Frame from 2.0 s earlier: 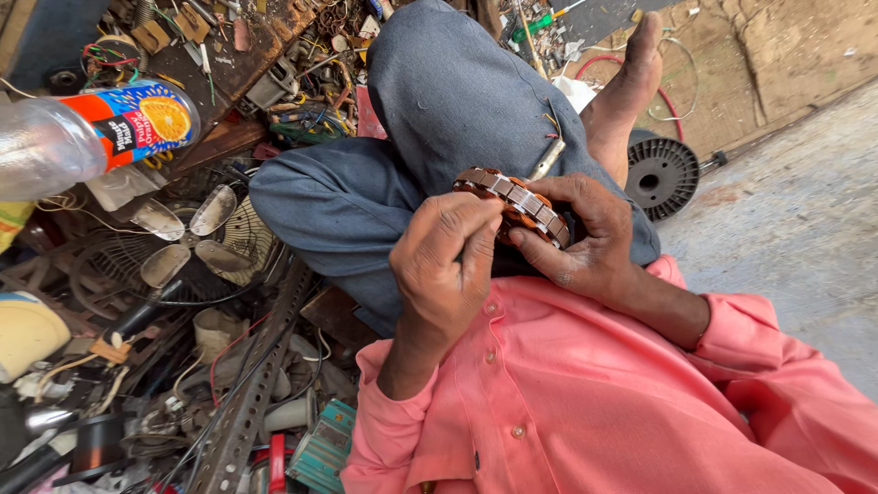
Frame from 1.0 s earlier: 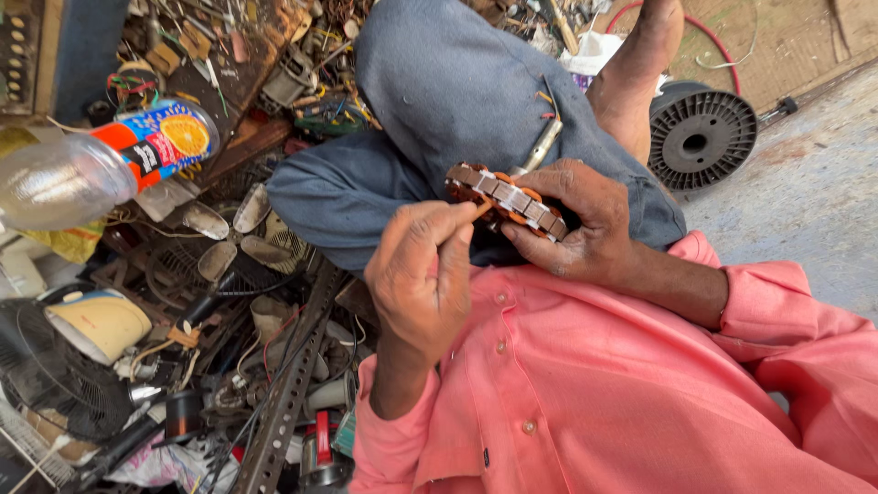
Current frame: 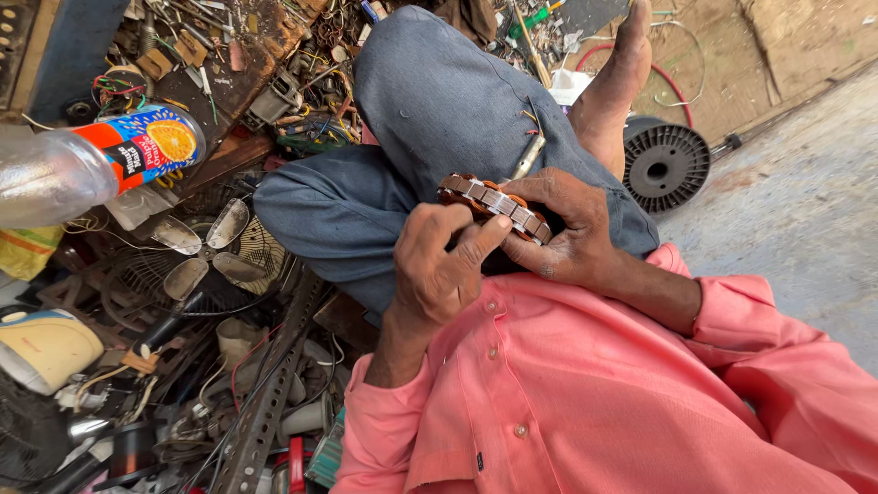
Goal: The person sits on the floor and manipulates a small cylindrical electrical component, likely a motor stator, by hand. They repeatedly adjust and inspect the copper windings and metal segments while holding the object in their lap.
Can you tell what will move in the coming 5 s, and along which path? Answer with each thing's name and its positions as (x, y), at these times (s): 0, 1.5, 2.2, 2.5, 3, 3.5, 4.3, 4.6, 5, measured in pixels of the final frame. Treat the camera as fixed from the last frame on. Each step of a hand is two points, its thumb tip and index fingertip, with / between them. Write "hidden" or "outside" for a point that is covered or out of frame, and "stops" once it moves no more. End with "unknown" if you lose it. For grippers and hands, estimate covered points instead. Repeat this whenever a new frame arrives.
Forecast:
round motor stator with copper windings: (495, 209) (547, 199) (538, 200) (540, 200) (539, 202) (532, 203) (547, 208) (532, 200) (525, 207)
small yellowish-brown strip: hidden (495, 176) (486, 194) (485, 188) hidden hidden (502, 194) (463, 174) (468, 169)
left hand: (483, 234)/(507, 214) (521, 204)/(505, 189) (497, 213)/(496, 203) (491, 212)/(492, 196) (504, 220)/(505, 199) (489, 213)/(484, 196) (504, 217)/(508, 200) (472, 200)/(470, 183) (487, 201)/(476, 172)
right hand: (500, 230)/(502, 187) (537, 211)/(531, 170) (534, 214)/(530, 170) (528, 211)/(527, 168) (520, 209)/(518, 169) (526, 217)/(530, 170) (530, 218)/(536, 174) (525, 210)/(531, 167) (525, 215)/(538, 171)

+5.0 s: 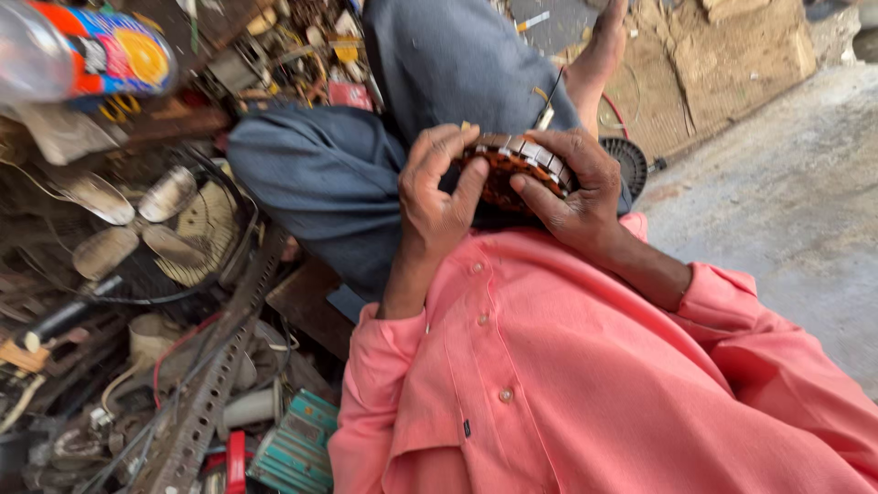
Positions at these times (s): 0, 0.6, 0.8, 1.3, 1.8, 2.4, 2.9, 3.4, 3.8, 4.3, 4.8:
round motor stator with copper windings: (517, 167) (530, 176) (523, 181) (532, 165) (518, 177) (524, 175) (527, 172) (494, 174) (478, 172) (524, 176) (532, 173)
small yellowish-brown strip: (466, 126) hidden hidden hidden (433, 174) hidden hidden hidden hidden (473, 194) hidden
left hand: (481, 159)/(473, 130) (497, 185)/(498, 162) (495, 195)/(494, 172) (514, 193)/(518, 162) (434, 180)/(428, 161) (491, 183)/(500, 171) (497, 188)/(502, 168) (467, 177)/(478, 165) (361, 168)/(364, 157) (480, 195)/(477, 173) (513, 198)/(517, 164)
right hand: (515, 177)/(532, 133) (516, 192)/(526, 156) (513, 202)/(518, 163) (513, 173)/(520, 144) (521, 187)/(537, 147) (513, 194)/(513, 145) (510, 191)/(511, 149) (478, 191)/(477, 149) (476, 190)/(476, 144) (506, 190)/(502, 150) (525, 185)/(524, 143)

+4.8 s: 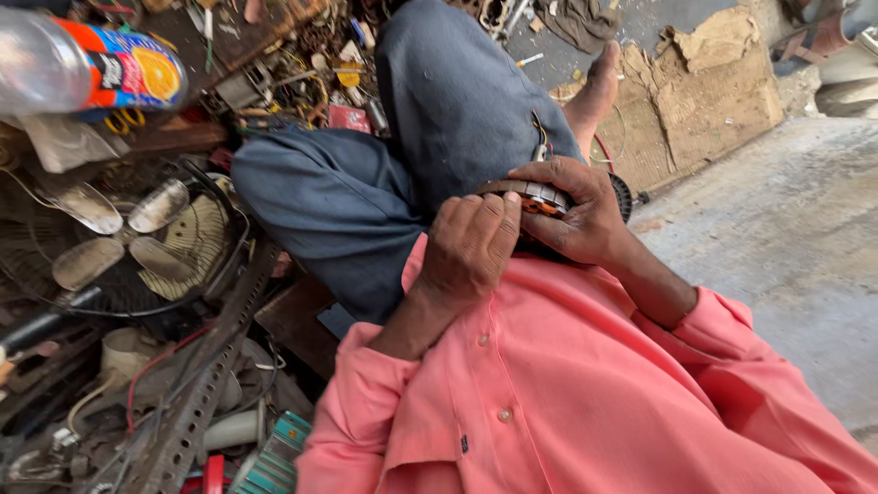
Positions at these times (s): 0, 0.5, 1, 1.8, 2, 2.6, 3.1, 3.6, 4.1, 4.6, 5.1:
left hand: (509, 225)/(514, 193) (508, 223)/(515, 193) (510, 219)/(514, 207) (487, 208)/(494, 195) (489, 207)/(494, 199) (507, 227)/(516, 200) (504, 218)/(519, 193) (504, 202)/(515, 188) (523, 227)/(531, 200) (456, 211)/(457, 198) (503, 229)/(512, 196)
right hand: (520, 213)/(519, 174) (519, 219)/(519, 176) (510, 223)/(505, 186) (507, 218)/(504, 183) (507, 223)/(510, 184) (511, 217)/(527, 168) (514, 218)/(510, 185) (512, 210)/(518, 167) (516, 210)/(528, 175) (519, 229)/(508, 182) (515, 218)/(527, 184)

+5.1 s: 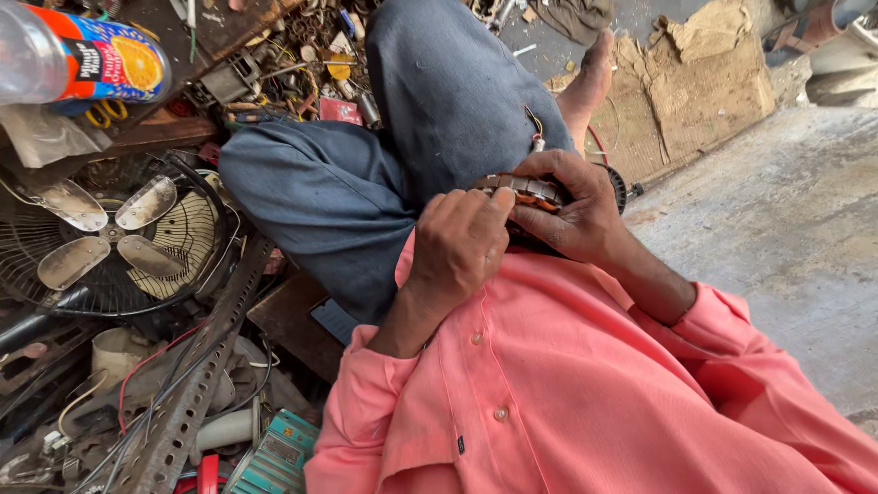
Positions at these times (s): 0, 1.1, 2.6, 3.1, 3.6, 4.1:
round motor stator with copper windings: (521, 195) (524, 212) (512, 210) (506, 207) (506, 205) (497, 202)
left hand: (499, 221)/(508, 188) (400, 227)/(396, 216) (482, 222)/(486, 215) (499, 225)/(506, 209) (498, 227)/(512, 215) (435, 195)/(437, 183)
right hand: (511, 211)/(522, 176) (520, 235)/(528, 196) (501, 233)/(499, 195) (498, 232)/(498, 193) (498, 227)/(499, 189) (496, 215)/(507, 174)

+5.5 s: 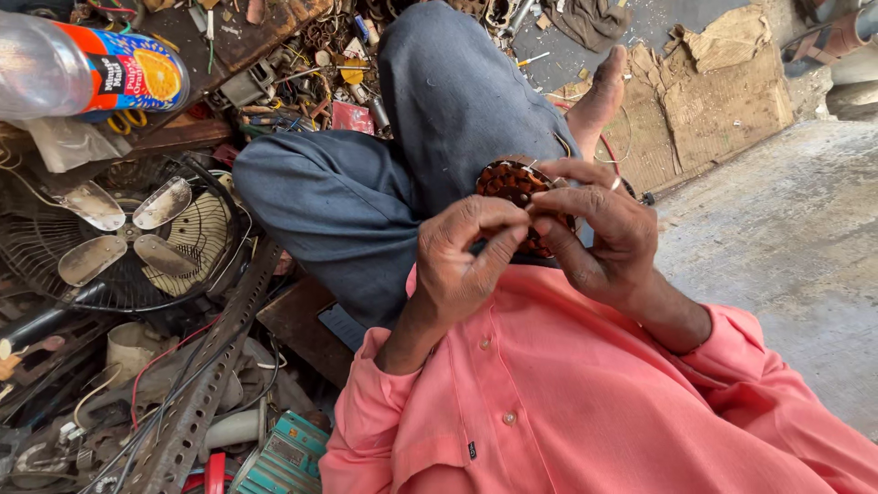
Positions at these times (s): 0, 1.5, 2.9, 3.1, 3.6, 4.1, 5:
left hand: (517, 225)/(515, 213) (522, 222)/(515, 204) (497, 250)/(502, 218) (521, 262)/(528, 233) (526, 226)/(530, 213) (516, 217)/(510, 205) (521, 216)/(517, 221)
right hand: (537, 222)/(544, 197) (539, 232)/(537, 200) (525, 249)/(522, 235) (540, 251)/(539, 250) (536, 215)/(526, 200) (518, 204)/(513, 198) (530, 204)/(522, 197)

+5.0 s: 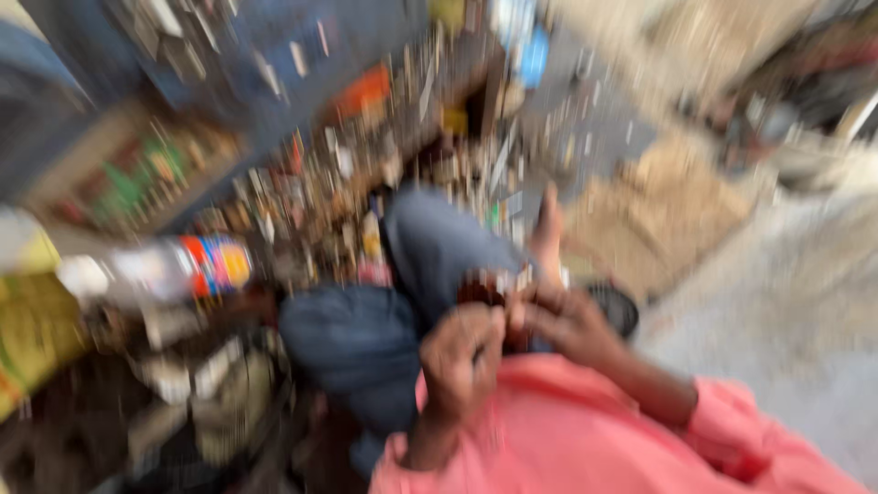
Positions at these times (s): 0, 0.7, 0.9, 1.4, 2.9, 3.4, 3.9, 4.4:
round motor stator with copper windings: (494, 299) (501, 311) (502, 312) (502, 313) (494, 322) (498, 317) (494, 304) (494, 304)
left hand: (499, 317)/(495, 320) (506, 337)/(508, 311) (503, 340)/(505, 312) (498, 337)/(502, 311) (484, 335)/(494, 311) (479, 313)/(492, 294) (490, 304)/(487, 295) (491, 303)/(490, 286)
right hand: (516, 311)/(510, 308) (532, 337)/(526, 302) (531, 341)/(525, 303) (526, 343)/(521, 309) (500, 346)/(498, 314) (499, 322)/(490, 298) (498, 305)/(497, 304) (503, 296)/(489, 293)

